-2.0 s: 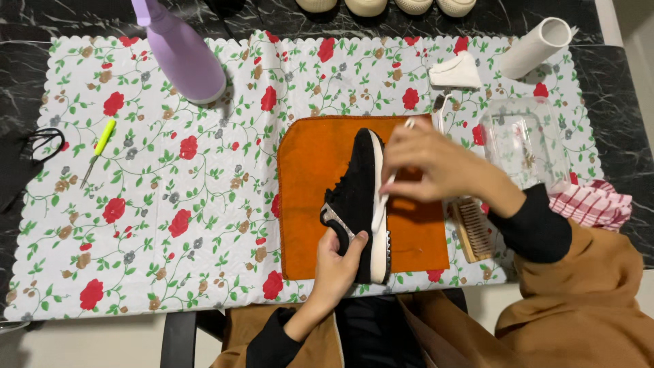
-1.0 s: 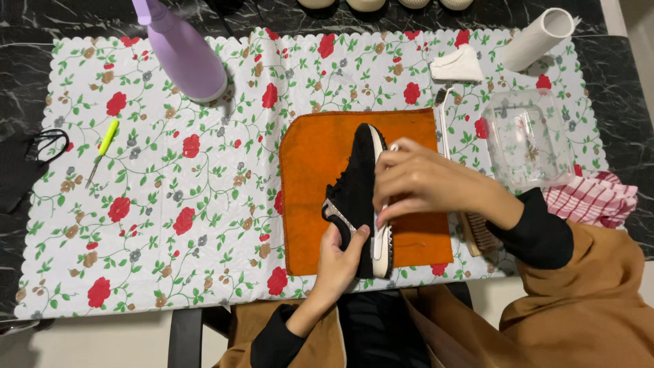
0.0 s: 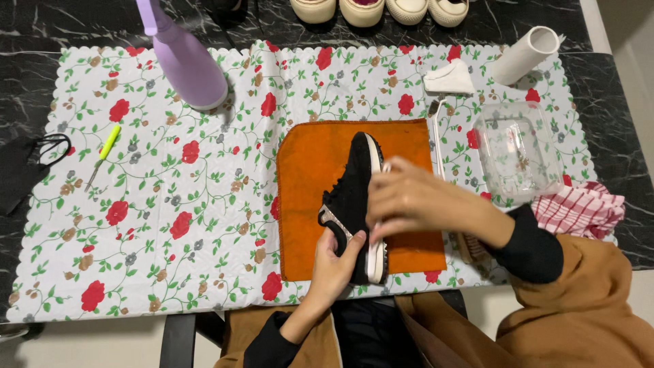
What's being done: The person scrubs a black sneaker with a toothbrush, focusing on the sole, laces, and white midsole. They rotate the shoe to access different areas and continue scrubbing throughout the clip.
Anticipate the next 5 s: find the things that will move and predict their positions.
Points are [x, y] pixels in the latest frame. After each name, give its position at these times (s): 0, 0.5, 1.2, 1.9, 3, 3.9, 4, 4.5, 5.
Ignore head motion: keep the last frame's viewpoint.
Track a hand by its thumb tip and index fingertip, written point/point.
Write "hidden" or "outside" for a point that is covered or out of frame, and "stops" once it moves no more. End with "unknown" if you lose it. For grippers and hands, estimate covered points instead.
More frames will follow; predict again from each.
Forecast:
black sneaker with white midsole: [356, 206] [358, 207] [357, 206] [358, 206] [367, 202] [364, 198] [365, 199] [367, 196] [369, 201]
white toothbrush: [377, 227] [386, 149] [391, 105] [394, 135] [456, 204] [537, 161] [539, 161] [528, 139] [467, 152]
left hand: [362, 233]/[358, 225] [361, 232]/[357, 219] [361, 233]/[356, 218] [359, 232]/[354, 216] [376, 245]/[347, 244] [388, 281]/[376, 239] [370, 285]/[371, 243] [381, 269]/[382, 263] [384, 218]/[345, 206]
right hand: [374, 246]/[372, 230] [385, 158]/[386, 145] [380, 103]/[385, 98] [393, 143]/[392, 134] [456, 203]/[462, 194] [551, 182]/[545, 173] [554, 177]/[544, 172] [536, 146]/[537, 142] [465, 166]/[462, 166]

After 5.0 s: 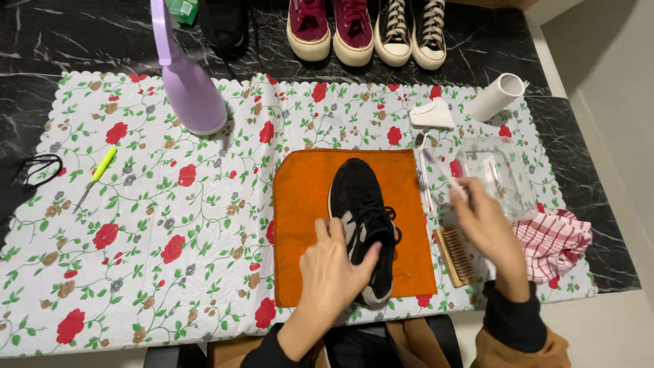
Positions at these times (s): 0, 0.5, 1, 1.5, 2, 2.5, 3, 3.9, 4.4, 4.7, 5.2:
black sneaker with white midsole: [363, 227] [379, 215] [400, 208] [382, 228] [375, 231] [372, 232] [377, 231] [378, 224] [376, 223] [379, 223] [369, 239]
white toothbrush: [452, 182] [434, 193] [454, 186] [443, 217] [424, 195] [438, 195] [444, 197] [456, 190] [455, 183] [460, 178] [437, 196]
left hand: [378, 244]/[340, 232] [360, 245]/[356, 228] [358, 242]/[365, 226] [376, 257]/[334, 211] [368, 257]/[332, 209] [372, 254]/[329, 207] [374, 249]/[335, 203] [387, 260]/[350, 208] [382, 261]/[348, 211] [379, 266]/[353, 210] [354, 269]/[356, 209]
right hand: [450, 195]/[448, 195] [427, 206]/[421, 183] [426, 209]/[420, 183] [409, 232]/[400, 192] [433, 201]/[418, 187] [444, 196]/[432, 181] [453, 199]/[440, 186] [467, 193]/[461, 184] [462, 188]/[458, 180] [468, 180]/[461, 171] [443, 195]/[440, 189]

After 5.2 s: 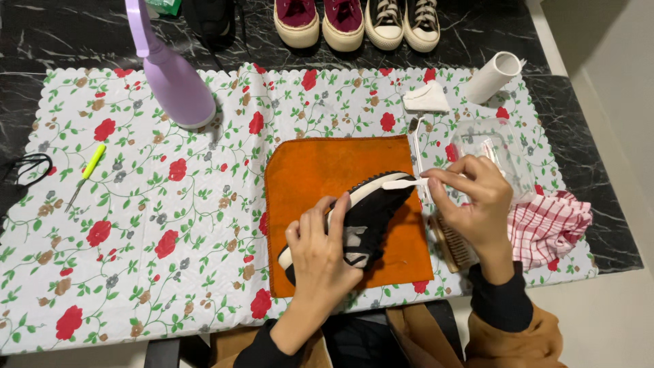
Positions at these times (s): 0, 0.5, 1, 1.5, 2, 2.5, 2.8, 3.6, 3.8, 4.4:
black sneaker with white midsole: [358, 227] [354, 231] [352, 229] [352, 227] [343, 234] [341, 236] stops
white toothbrush: [427, 181] [437, 175] [435, 172] [419, 175] [408, 181] [413, 175] [410, 174] [399, 172] [376, 190] [372, 193]
left hand: [345, 257]/[344, 197] [343, 257]/[349, 204] [348, 254]/[348, 202] [347, 257]/[347, 197] [336, 273]/[292, 238] stops
right hand: [433, 179]/[430, 173] [438, 178]/[434, 176] [435, 174]/[433, 170] [421, 174]/[419, 175] [407, 181]/[403, 181] [412, 174]/[409, 179] [409, 175]/[409, 179] [386, 175]/[389, 179] [366, 193]/[373, 194] [361, 195]/[367, 196]

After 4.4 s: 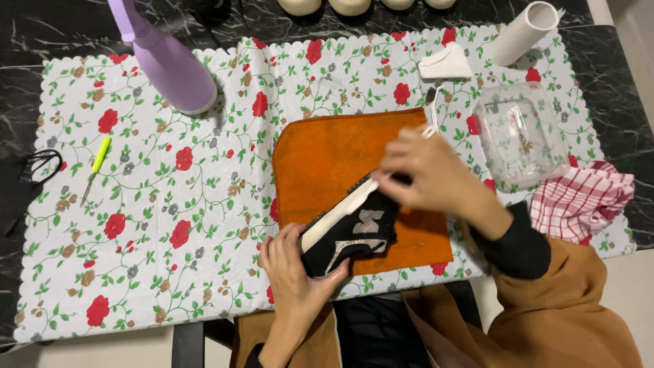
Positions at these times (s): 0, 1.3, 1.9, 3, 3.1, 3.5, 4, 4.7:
black sneaker with white midsole: [354, 224] [370, 197] [365, 206] stops
white toothbrush: [386, 174] [431, 134] [394, 158] [384, 163] [374, 173] [390, 154] [367, 182] [382, 166]
left hand: [346, 257]/[303, 227] [364, 235]/[319, 205] [362, 241]/[316, 209] [360, 244]/[315, 212] [360, 243]/[315, 211] [360, 243]/[315, 211] [360, 245]/[315, 212] [359, 255]/[318, 210]
right hand: [374, 176]/[381, 177] [428, 121]/[437, 139] [378, 153]/[389, 160] [371, 151]/[385, 172] [361, 164]/[374, 177] [379, 138]/[389, 157] [358, 169]/[368, 184] [369, 151]/[379, 166]

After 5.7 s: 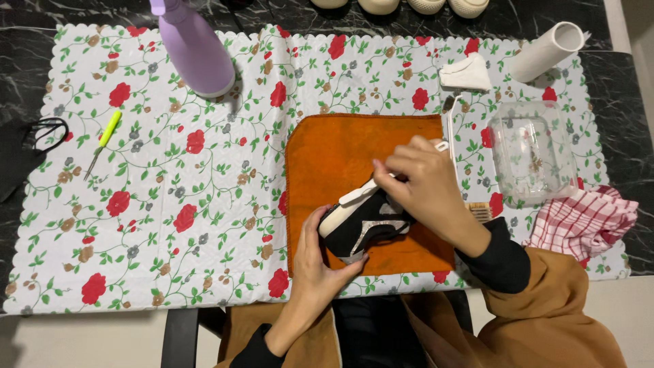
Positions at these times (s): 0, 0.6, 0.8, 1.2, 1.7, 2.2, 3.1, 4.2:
black sneaker with white midsole: [372, 212] [367, 217] [370, 213] [361, 221] [362, 220] [367, 216] [375, 206] [379, 184]
white toothbrush: [388, 177] [374, 189] [376, 180] [354, 207] [360, 201] [368, 191] [448, 178] [542, 139]
left hand: [365, 256]/[327, 207] [365, 258]/[326, 209] [364, 256]/[325, 208] [365, 257]/[326, 211] [368, 260]/[321, 213] [367, 260]/[311, 209] [368, 268]/[325, 209] [366, 233]/[338, 224]
right hand: [375, 163]/[395, 180] [356, 179]/[374, 193] [358, 166]/[373, 176] [334, 201]/[350, 205] [339, 194]/[355, 201] [347, 179]/[363, 186] [453, 162]/[457, 179] [558, 150]/[544, 135]

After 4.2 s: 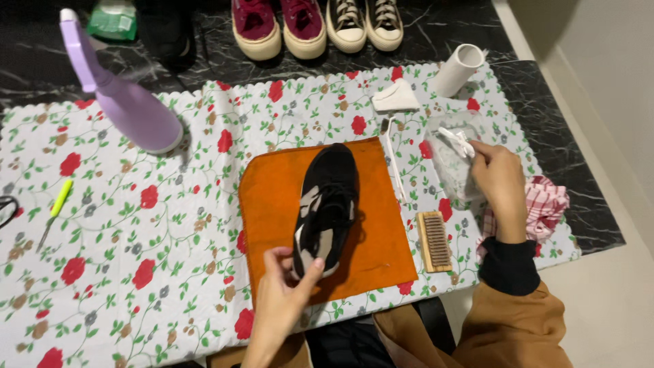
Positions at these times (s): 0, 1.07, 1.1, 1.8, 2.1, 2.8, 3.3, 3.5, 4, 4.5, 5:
white toothbrush: [467, 147] [454, 184] [452, 184] [392, 243] [387, 250] [379, 255] [383, 245] [397, 234] [391, 244] [375, 255] [379, 255]
left hand: [319, 261]/[296, 256] [346, 263]/[337, 263] [341, 260]/[338, 264] [314, 240]/[312, 216] [311, 242]/[312, 215] [293, 240]/[300, 215] [304, 225]/[318, 215] [301, 235]/[317, 218] [298, 237]/[315, 225] [301, 238]/[320, 226] [303, 243]/[322, 228]
right hand: [482, 155]/[469, 144] [459, 200]/[455, 189] [458, 200]/[453, 190] [391, 239]/[385, 234] [380, 246]/[383, 239] [372, 252]/[379, 248] [385, 240]/[387, 243] [402, 225]/[402, 230] [399, 232]/[397, 236] [381, 243]/[381, 248] [384, 247]/[385, 246]

